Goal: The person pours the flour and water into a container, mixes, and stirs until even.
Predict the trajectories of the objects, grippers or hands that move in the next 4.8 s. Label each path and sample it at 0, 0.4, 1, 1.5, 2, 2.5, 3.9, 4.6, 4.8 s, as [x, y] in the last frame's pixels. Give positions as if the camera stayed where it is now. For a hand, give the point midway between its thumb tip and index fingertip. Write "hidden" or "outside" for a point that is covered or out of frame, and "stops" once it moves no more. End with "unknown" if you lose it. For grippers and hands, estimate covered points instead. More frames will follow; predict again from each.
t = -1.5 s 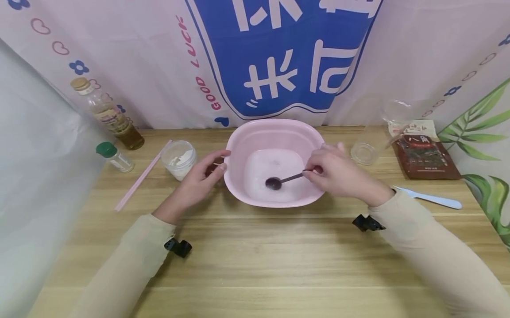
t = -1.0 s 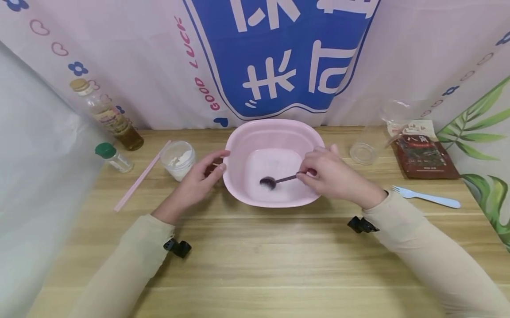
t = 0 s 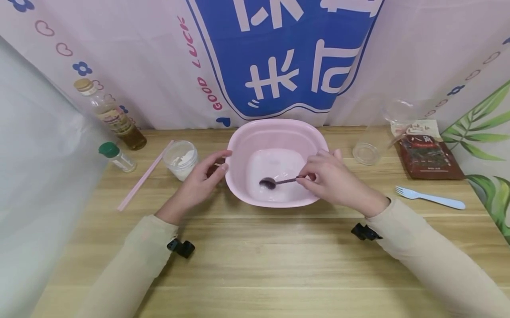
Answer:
dark brown spoon: [281, 182] [309, 163] [283, 184] [301, 158] [292, 184] [307, 176] [293, 156] [271, 176] [284, 161]
right hand: [293, 182] [316, 163] [296, 182] [301, 161] [301, 180] [313, 171] [298, 157] [281, 172] [292, 161]

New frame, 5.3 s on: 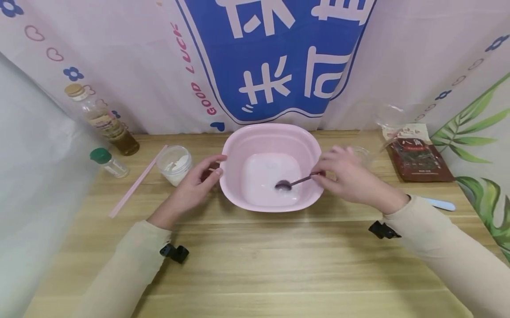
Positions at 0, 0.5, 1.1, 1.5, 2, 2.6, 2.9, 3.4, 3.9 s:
dark brown spoon: [296, 182] [280, 163] [280, 171] [285, 182] [287, 161] [271, 184] [282, 163] [282, 185] [285, 158]
right hand: [304, 179] [289, 163] [291, 170] [296, 178] [295, 161] [279, 177] [287, 161] [287, 178] [287, 156]

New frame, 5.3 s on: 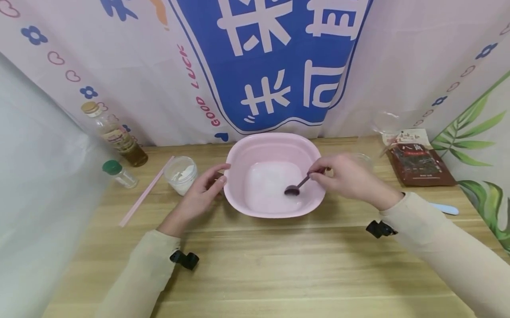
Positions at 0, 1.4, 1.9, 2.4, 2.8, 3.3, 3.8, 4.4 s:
dark brown spoon: [301, 184] [295, 181] [297, 168] [281, 176] [287, 195] [278, 189] [298, 175] [301, 183]
right hand: [302, 177] [302, 177] [303, 168] [286, 181] [298, 191] [289, 191] [303, 180] [307, 185]

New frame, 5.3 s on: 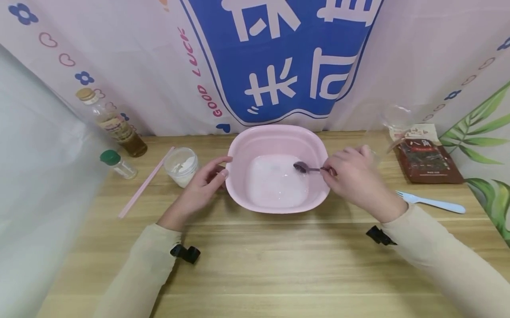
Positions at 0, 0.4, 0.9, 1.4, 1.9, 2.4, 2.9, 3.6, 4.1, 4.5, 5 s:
dark brown spoon: [312, 170] [274, 179] [304, 169] [279, 188] [295, 183] [299, 165] [281, 170] [277, 174] [292, 182] [287, 160] [284, 162]
right hand: [314, 172] [285, 182] [310, 167] [289, 184] [303, 180] [305, 166] [291, 167] [288, 171] [302, 177] [294, 159] [287, 164]

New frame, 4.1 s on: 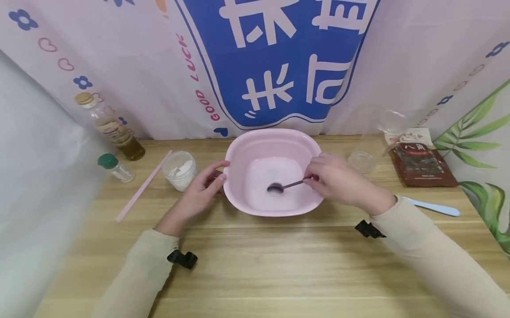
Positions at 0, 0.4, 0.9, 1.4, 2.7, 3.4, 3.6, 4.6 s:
dark brown spoon: [288, 185] [284, 163] [281, 165] [305, 176] [275, 188] [285, 193] [296, 189] [291, 170]
right hand: [298, 181] [291, 163] [284, 167] [308, 174] [288, 190] [296, 192] [302, 187] [297, 173]

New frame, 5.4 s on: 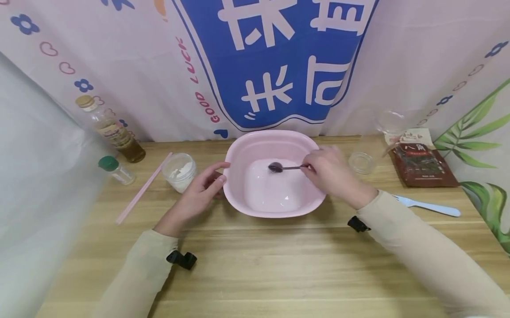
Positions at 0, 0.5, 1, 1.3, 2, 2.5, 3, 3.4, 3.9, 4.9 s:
dark brown spoon: [288, 168] [279, 182] [301, 164] [275, 177] [289, 173] [305, 173] [289, 196] [288, 170] [300, 181] [284, 176]
right hand: [296, 170] [292, 180] [304, 165] [280, 182] [292, 179] [308, 176] [299, 192] [291, 175] [304, 178] [292, 175]

